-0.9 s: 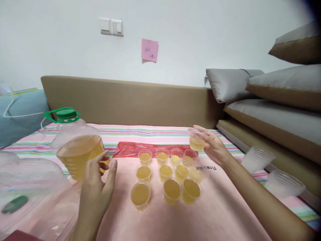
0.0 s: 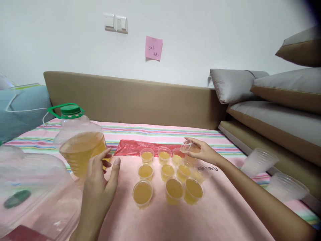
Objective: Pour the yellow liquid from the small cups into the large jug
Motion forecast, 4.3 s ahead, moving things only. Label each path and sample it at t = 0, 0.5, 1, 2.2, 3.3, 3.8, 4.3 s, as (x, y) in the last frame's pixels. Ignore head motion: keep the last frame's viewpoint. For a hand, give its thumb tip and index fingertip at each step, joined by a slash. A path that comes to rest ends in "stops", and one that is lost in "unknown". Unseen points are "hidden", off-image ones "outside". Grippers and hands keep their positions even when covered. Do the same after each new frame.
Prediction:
small clear plastic cup: (190, 149) (189, 149) (188, 149) (184, 145) (190, 143) stops
left hand: (119, 160)/(112, 150) (119, 160)/(112, 149) (118, 160)/(111, 150) (122, 159)/(115, 148) (181, 151)/(183, 139) stops
right hand: (186, 153)/(182, 138) (186, 156)/(181, 140) (186, 156)/(177, 141) (180, 150)/(180, 142) (188, 143)/(192, 130) (188, 142)/(191, 128) (192, 140)/(191, 131)

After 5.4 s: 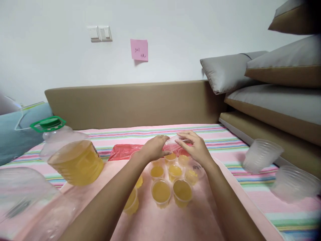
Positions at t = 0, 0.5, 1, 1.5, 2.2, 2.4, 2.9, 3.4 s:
right hand: (176, 140)/(176, 133) (176, 141)/(176, 135) (177, 141)/(176, 134) (178, 141)/(178, 131) (178, 140)/(177, 133) (178, 140)/(177, 135) (176, 147)/(177, 134) (176, 148)/(175, 135)

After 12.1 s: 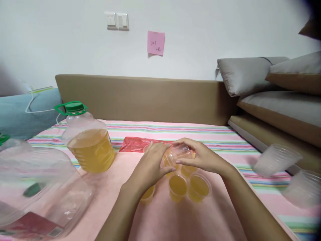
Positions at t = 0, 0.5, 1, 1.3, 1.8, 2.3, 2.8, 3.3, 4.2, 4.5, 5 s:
small clear plastic cup: (178, 155) (175, 151) (175, 150) (175, 150) (176, 150) (177, 150) (178, 150) (178, 149) (178, 152) (178, 149) (177, 148)
left hand: (175, 168)/(173, 148) (172, 162)/(168, 146) (173, 162)/(168, 144) (173, 163)/(169, 145) (173, 162)/(168, 143) stops
right hand: (177, 160)/(173, 146) (184, 148)/(184, 126) (183, 147)/(179, 134) (182, 148)/(178, 136) (182, 149)/(178, 133) (182, 148)/(178, 134) (182, 152)/(184, 123) (182, 152)/(188, 119) (183, 148)/(178, 134) (183, 148)/(181, 129) (185, 143)/(183, 123)

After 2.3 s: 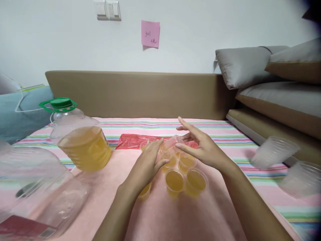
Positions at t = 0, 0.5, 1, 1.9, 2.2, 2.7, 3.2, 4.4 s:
right hand: (177, 144)/(172, 129) (177, 148)/(179, 117) (177, 148)/(183, 113) (177, 144)/(172, 130) (177, 144)/(176, 125) (180, 139)/(178, 118) (177, 143)/(172, 128) (177, 147)/(172, 129)

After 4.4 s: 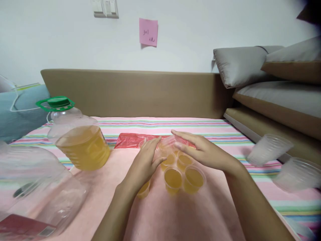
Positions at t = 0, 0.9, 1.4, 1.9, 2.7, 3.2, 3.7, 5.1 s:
small clear plastic cup: (169, 145) (173, 144) (173, 146) (186, 143) outside hidden hidden hidden
small clear plastic cup: hidden hidden hidden hidden (194, 146) (194, 146) (194, 146) (207, 142)
left hand: (166, 156)/(163, 138) (166, 158)/(165, 133) (143, 146)/(139, 130) (133, 146)/(132, 153) (135, 145)/(133, 149) (136, 147)/(133, 152) (134, 147)/(132, 155) (132, 147)/(127, 158)
right hand: (176, 145)/(171, 128) (166, 151)/(164, 134) (166, 155)/(165, 143) (176, 143)/(179, 129) outside unknown

